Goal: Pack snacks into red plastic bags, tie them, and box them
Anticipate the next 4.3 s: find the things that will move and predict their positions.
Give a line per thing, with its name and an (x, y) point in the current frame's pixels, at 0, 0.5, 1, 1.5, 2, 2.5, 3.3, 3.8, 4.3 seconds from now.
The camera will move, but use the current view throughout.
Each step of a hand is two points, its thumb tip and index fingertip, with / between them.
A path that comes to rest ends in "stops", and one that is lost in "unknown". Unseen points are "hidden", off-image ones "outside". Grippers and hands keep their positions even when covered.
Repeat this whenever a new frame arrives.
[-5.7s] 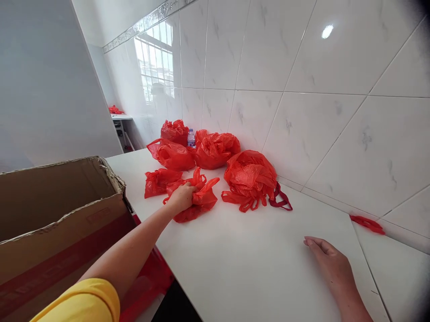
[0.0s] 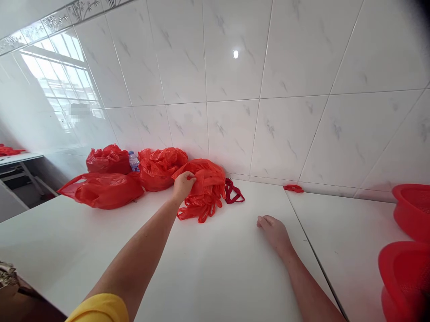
red plastic bag: (200, 180) (190, 164) (233, 190) (248, 225) (244, 211) (258, 222) (244, 234) (237, 224) (244, 232)
left hand: (196, 179)/(195, 178) (179, 163)/(178, 167) (219, 188)/(218, 188) (235, 214)/(235, 218) (215, 206)/(213, 209) (248, 228)/(249, 208) (220, 211)/(220, 217) (199, 206)/(201, 206) (237, 236)/(238, 229)
right hand: (260, 218)/(260, 228) (260, 218)/(261, 228) (258, 216)/(254, 224) (249, 225)/(245, 221) (281, 214)/(280, 212) (275, 208)/(268, 213) (267, 206)/(266, 196) (264, 238)/(261, 219) (267, 249)/(258, 240)

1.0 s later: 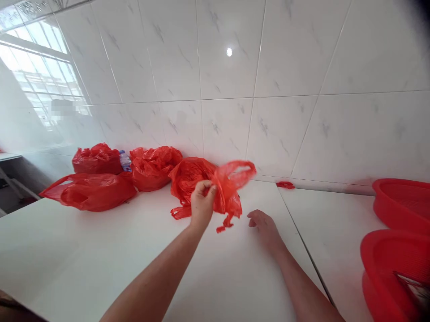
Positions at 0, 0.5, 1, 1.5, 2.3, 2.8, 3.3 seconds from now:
red plastic bag: (228, 188) (243, 222) (239, 208) (252, 219) (239, 231) (233, 221) (240, 229)
left hand: (214, 187)/(213, 187) (230, 212)/(230, 215) (211, 204)/(209, 207) (243, 225)/(244, 205) (216, 209)/(216, 215) (194, 205)/(196, 204) (232, 233)/(233, 226)
right hand: (253, 212)/(249, 220) (244, 222)/(240, 218) (274, 210)/(273, 208) (268, 204)/(262, 209) (261, 202)/(260, 193) (258, 234)/(255, 215) (262, 244)/(252, 236)

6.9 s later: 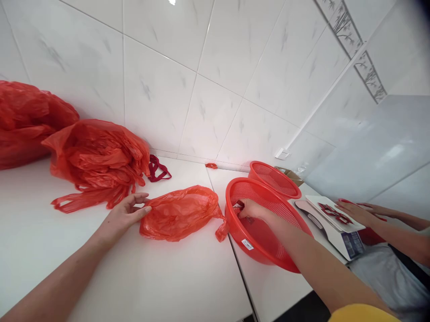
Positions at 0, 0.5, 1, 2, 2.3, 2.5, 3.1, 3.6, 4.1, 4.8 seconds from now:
red plastic bag: (180, 214) (180, 214) (180, 218) (179, 219) (177, 217) (178, 202) (173, 208) (176, 210) (171, 206) (166, 225)
handful of red snack packets: (239, 207) (209, 187) (180, 215) (180, 215) (180, 215) (177, 205) hidden hidden hidden hidden
left hand: (151, 206)/(149, 196) (152, 208)/(149, 196) (154, 209)/(151, 198) (152, 212)/(151, 198) (149, 207)/(146, 196) (136, 185)/(131, 177) (111, 149)/(112, 140) unknown
right hand: (241, 219)/(235, 210) (210, 198)/(209, 187) (195, 201)/(197, 193) unknown

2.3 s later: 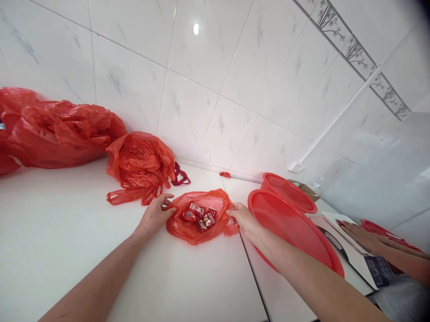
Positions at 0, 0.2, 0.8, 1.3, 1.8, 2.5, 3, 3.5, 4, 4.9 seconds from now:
red plastic bag: (199, 217) (203, 203) (201, 207) (204, 209) (203, 204) (199, 218) (199, 224) (196, 222) (197, 223) (199, 223)
handful of red snack packets: (200, 216) (200, 206) hidden hidden hidden hidden hidden hidden hidden hidden
left hand: (176, 206)/(174, 197) (170, 186)/(165, 179) (166, 156)/(164, 149) unknown
right hand: (226, 213)/(227, 210) (239, 195)/(240, 194) (275, 170)/(271, 165) (229, 204)/(234, 183) (245, 176)/(235, 176) (195, 193)/(196, 193) (196, 190)/(194, 194) (197, 200)/(190, 198) (196, 200)/(190, 198) (201, 205)/(195, 194)

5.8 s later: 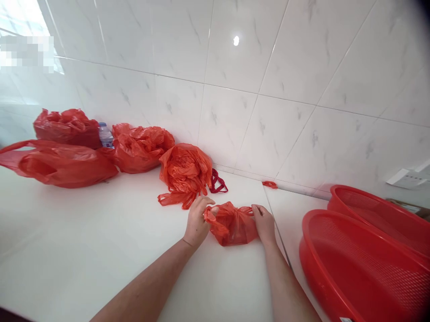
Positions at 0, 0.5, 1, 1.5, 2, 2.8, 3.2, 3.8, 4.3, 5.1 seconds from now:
red plastic bag: (232, 224) (229, 240) (123, 207) (82, 229) stops
red plastic bag: hidden hidden hidden hidden hidden (186, 163) (219, 188) (228, 203) (231, 198) (238, 196)
left hand: (216, 208)/(216, 208) (220, 234)/(226, 229) (123, 195)/(124, 188) (155, 169)/(154, 160) (193, 176)/(197, 169) (185, 147)/(175, 155) (219, 194)/(215, 191) (213, 209)/(208, 212) (219, 219)/(224, 213) (219, 216)/(224, 203)
right hand: (255, 207)/(251, 207) (241, 209)/(238, 205) (237, 211)/(234, 210) (238, 212)/(234, 211) (240, 211)/(235, 210) (240, 210)/(235, 210) (236, 207)/(232, 211) (247, 203)/(246, 205) (249, 207)/(247, 199) (245, 203)/(242, 198)

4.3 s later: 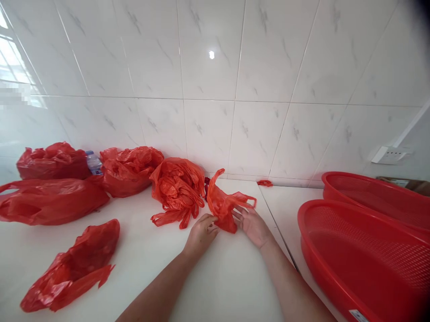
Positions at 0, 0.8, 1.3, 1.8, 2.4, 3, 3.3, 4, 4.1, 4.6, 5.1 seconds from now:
red plastic bag: (225, 206) (231, 202) (220, 212) (224, 218) (234, 221) (231, 224) (239, 231) (237, 252) (237, 253) (238, 244) (236, 239)
left hand: (216, 229)/(221, 222) (216, 227)/(219, 212) (208, 221)/(213, 214) (207, 222)/(206, 222) (221, 225)/(215, 217) (218, 241)/(220, 226) unknown
right hand: (243, 211)/(241, 204) (238, 209)/(235, 204) (230, 219)/(226, 210) (255, 204)/(253, 204) (266, 215)/(265, 213) (253, 227)/(253, 228) (256, 245)/(250, 235) (256, 265)/(247, 241) (251, 264)/(243, 241) (248, 246)/(250, 231) (251, 242)/(248, 228)

